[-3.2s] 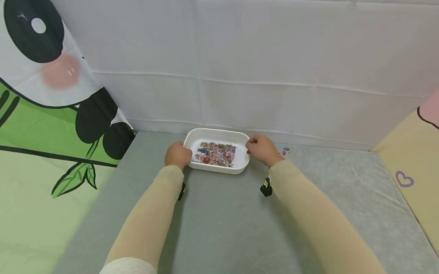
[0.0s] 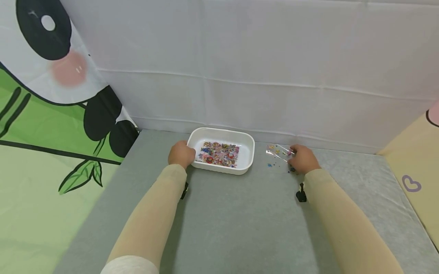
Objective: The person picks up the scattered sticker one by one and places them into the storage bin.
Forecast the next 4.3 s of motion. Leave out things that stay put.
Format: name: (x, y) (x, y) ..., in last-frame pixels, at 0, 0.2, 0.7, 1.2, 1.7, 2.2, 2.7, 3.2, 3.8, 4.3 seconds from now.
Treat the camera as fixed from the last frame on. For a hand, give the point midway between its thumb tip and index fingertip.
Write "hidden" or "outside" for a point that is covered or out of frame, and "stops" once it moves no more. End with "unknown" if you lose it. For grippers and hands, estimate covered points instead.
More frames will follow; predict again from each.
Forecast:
clear sticker sheet with sparse small stickers: (281, 158) (280, 158) (280, 157) (281, 160) (281, 158) (281, 148) (272, 141) (252, 144) (235, 145) (226, 156)
right hand: (284, 154) (284, 155) (284, 156) (288, 158) (288, 157) (286, 149) (276, 142) (255, 144) (240, 143) (235, 149)

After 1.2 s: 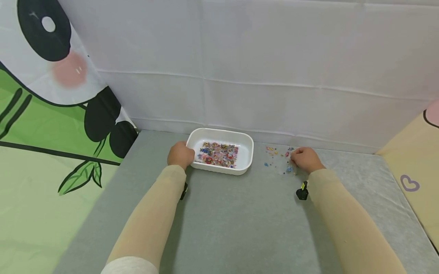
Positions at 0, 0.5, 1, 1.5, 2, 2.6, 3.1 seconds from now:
clear sticker sheet with sparse small stickers: (281, 160) (281, 158) (280, 148) (271, 142) (250, 145) (234, 146) (230, 154)
right hand: (287, 159) (287, 157) (284, 149) (275, 142) (254, 144) (240, 144) (235, 149)

